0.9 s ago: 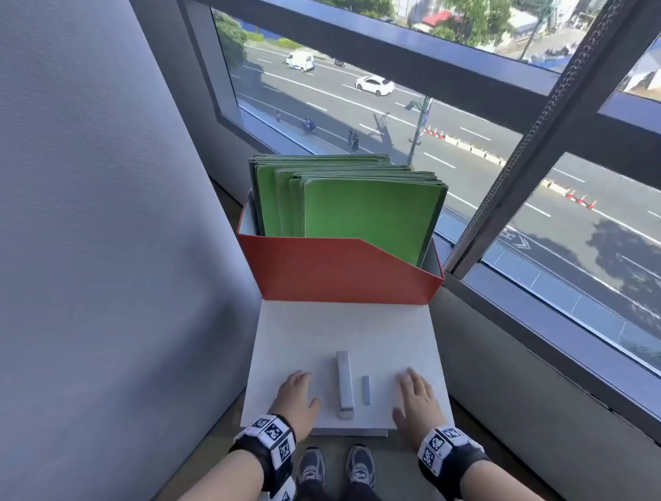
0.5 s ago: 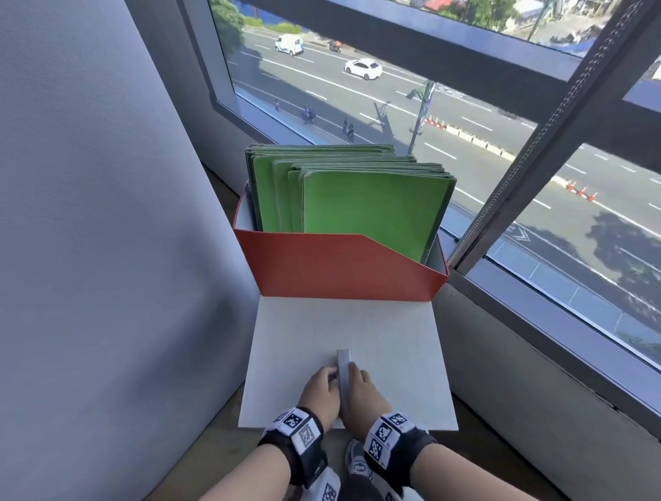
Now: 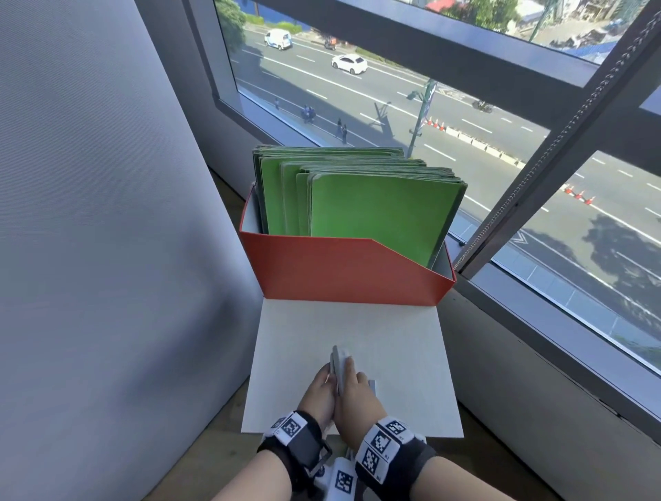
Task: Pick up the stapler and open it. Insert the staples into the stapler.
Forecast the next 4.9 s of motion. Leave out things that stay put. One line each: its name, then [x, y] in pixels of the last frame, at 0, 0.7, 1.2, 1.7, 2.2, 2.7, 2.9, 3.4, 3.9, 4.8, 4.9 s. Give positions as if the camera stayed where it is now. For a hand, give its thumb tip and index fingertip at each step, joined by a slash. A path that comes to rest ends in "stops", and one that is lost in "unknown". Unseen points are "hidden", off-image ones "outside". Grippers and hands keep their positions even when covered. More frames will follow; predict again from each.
strip of staples: [372, 387] [372, 387] [372, 387] [372, 387] [371, 385] [352, 376] [348, 378] hidden hidden hidden hidden
left hand: [335, 375]/[347, 362] [335, 395]/[353, 382] [330, 406]/[348, 390] [333, 390]/[348, 376] [339, 394]/[352, 384] [341, 389]/[355, 382] [339, 392]/[355, 387] [335, 391]/[353, 383] [342, 387]/[352, 381] [340, 399]/[351, 392] [337, 400]/[349, 393]
right hand: [338, 393]/[349, 356] [361, 326]/[373, 336] [348, 311]/[359, 317] [372, 405]/[372, 374] [379, 386]/[380, 376] [357, 378]/[349, 372] [357, 378]/[348, 370] [349, 399]/[335, 384] [348, 401]/[340, 386] [346, 318]/[348, 321] [341, 320]/[344, 319]

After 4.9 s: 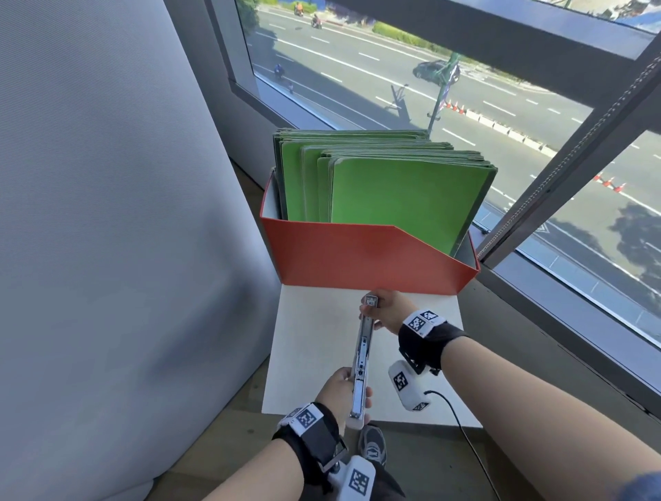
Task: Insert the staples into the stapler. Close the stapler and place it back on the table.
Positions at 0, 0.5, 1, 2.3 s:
silver-grey stapler: [362, 362] [357, 364] [361, 356] [328, 321]
left hand: [356, 387]/[368, 380] [349, 369]/[362, 363] [371, 334]/[371, 345] [337, 317]/[334, 318]
right hand: [360, 308]/[363, 307] [362, 328]/[358, 314] [367, 369]/[366, 351] [332, 338]/[326, 339]

